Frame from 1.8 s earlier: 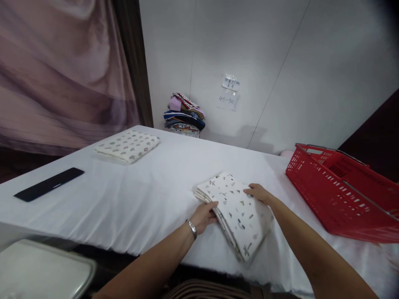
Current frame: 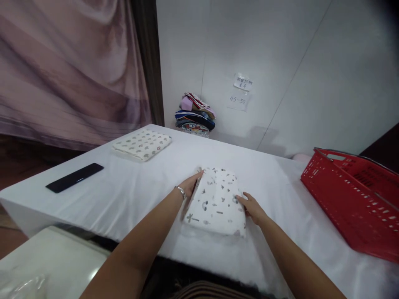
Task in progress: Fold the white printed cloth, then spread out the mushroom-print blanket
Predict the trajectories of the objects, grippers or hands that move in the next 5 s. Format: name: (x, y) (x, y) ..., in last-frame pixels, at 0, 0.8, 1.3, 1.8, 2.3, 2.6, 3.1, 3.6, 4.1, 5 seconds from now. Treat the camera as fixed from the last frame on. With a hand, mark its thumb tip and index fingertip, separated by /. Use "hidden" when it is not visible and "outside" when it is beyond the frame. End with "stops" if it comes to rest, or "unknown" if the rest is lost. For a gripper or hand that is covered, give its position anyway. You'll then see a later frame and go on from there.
white cloth with small prints: (217, 202) (220, 205) (203, 154) (198, 185) (198, 183) (198, 183) (198, 185) stops
left hand: (206, 172)/(209, 181) (211, 175)/(211, 179) (220, 169)/(223, 163) (214, 201)/(218, 195) (214, 194)/(215, 188) (215, 200)/(216, 191) (228, 193)/(227, 188) (228, 198)/(230, 192) (231, 194)/(228, 192) (231, 195)/(230, 192)
right hand: (237, 196)/(240, 193) (237, 184)/(241, 182) (244, 182)/(242, 180) (241, 201)/(240, 200) (230, 194)/(228, 193) (232, 195)/(232, 194) (235, 194)/(235, 194) stops

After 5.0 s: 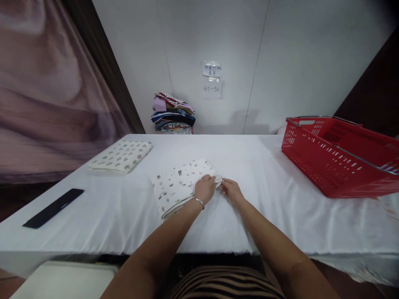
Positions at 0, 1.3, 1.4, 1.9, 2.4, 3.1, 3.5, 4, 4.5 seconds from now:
white cloth with small prints: (184, 184) (183, 183) (184, 183) (184, 183) (184, 184) (187, 186) (187, 185) (200, 185) (198, 185)
left hand: (216, 183)/(216, 180) (218, 183)/(217, 183) (218, 183)/(217, 184) (217, 178)/(217, 182) (219, 179)/(218, 182) (219, 195)/(222, 191) (177, 212)/(178, 204) (192, 211)/(190, 211) (196, 204)/(197, 205)
right hand: (221, 181)/(219, 180) (222, 180)/(219, 181) (222, 179)/(219, 181) (221, 180)/(219, 180) (221, 181)/(219, 180) (220, 181)/(221, 183) (221, 181)/(221, 182) (234, 182)/(235, 181) (232, 185)/(231, 182)

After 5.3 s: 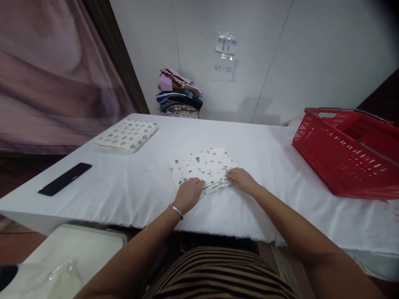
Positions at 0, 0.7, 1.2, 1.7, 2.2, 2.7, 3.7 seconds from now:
white cloth with small prints: (203, 170) (203, 170) (205, 171) (203, 172) (203, 175) (205, 175) (225, 173)
left hand: (200, 189)/(204, 185) (200, 194)/(205, 191) (198, 197)/(202, 193) (199, 194)/(198, 182) (190, 175)/(187, 167) (177, 174)/(171, 167) (200, 162)/(193, 155)
right hand: (229, 179)/(225, 179) (230, 180)/(227, 182) (216, 195)/(212, 181) (214, 164)/(216, 155) (216, 164)/(217, 156) (227, 163)/(232, 157) (250, 175)/(258, 169)

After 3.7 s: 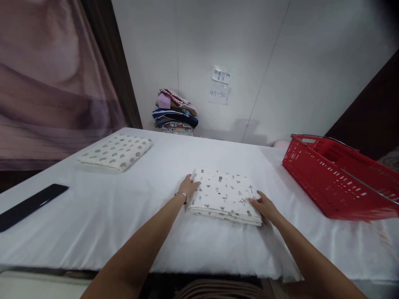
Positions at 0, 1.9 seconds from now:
white cloth with small prints: (224, 195) (245, 199)
left hand: (199, 183)/(191, 175) (231, 192)/(228, 195)
right hand: (251, 198)/(256, 191) (252, 187)/(253, 186)

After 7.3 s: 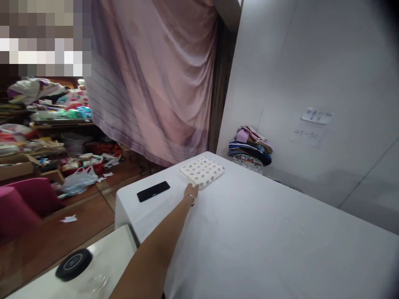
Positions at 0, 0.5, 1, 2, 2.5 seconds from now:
cream mushroom-print blanket: (203, 172) (226, 200) (274, 258) outside outside

